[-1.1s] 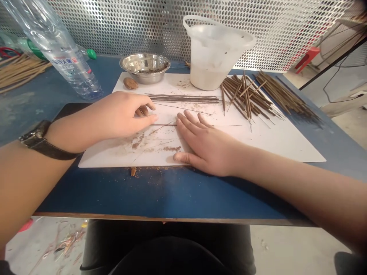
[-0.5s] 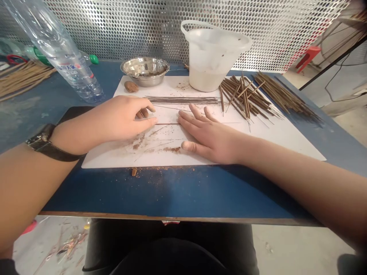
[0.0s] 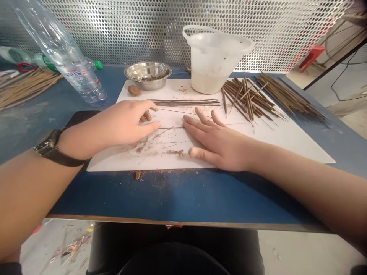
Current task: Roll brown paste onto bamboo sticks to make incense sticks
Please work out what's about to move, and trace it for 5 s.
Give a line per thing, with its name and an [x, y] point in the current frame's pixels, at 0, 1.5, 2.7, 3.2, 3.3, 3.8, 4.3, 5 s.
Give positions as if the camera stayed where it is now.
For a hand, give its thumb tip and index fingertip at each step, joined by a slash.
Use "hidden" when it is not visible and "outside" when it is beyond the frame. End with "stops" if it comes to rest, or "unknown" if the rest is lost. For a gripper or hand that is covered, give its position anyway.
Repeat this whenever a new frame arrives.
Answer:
thin bamboo stick coated with brown paste: [180, 128] [169, 129] [176, 128] [179, 131] [180, 131] [181, 132] [179, 135] [180, 130]
right hand: [187, 155]/[179, 124] [175, 162]/[170, 129] [176, 164]/[173, 132] [177, 167]/[178, 134] [177, 168]/[178, 134] [182, 168]/[181, 134] [173, 176]/[176, 136] [182, 166]/[178, 128]

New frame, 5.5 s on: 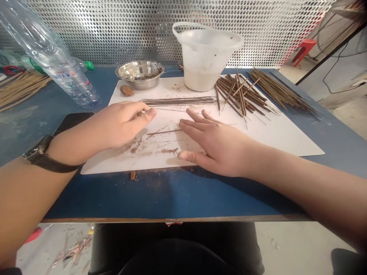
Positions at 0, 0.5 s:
right hand: [176, 157]/[174, 127] [173, 165]/[177, 128]

